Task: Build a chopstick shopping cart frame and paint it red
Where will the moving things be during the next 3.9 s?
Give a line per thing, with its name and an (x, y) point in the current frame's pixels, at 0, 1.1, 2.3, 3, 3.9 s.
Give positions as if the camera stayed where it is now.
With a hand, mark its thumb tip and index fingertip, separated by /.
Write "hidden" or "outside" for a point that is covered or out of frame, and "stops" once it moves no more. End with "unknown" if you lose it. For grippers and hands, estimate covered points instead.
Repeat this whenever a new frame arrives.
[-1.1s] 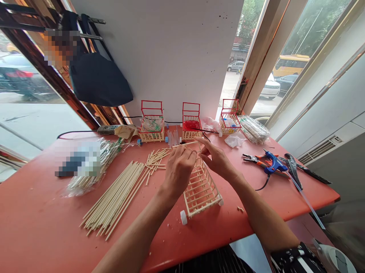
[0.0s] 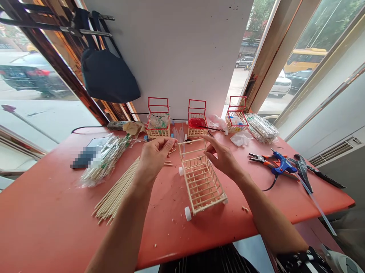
left hand: (176, 140)/(177, 142) (184, 154)/(180, 154) (185, 156)/(181, 155) (185, 157)/(181, 155) (187, 156)/(185, 158)
right hand: (207, 153)/(199, 136) (206, 153)/(199, 136) (205, 155)/(200, 146) (212, 150)/(207, 149) (205, 156)/(200, 158)

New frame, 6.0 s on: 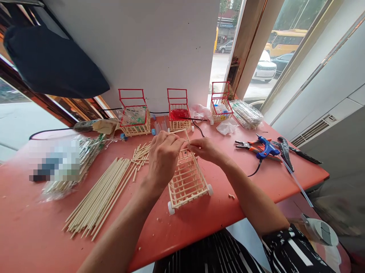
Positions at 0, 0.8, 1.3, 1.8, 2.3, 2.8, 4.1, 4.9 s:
left hand: (185, 142)/(186, 143) (185, 141)/(185, 145) (186, 142)/(184, 146) (184, 142)/(184, 146) (183, 143)/(184, 147) (183, 143)/(184, 148) (183, 143)/(185, 149) (182, 144)/(184, 151)

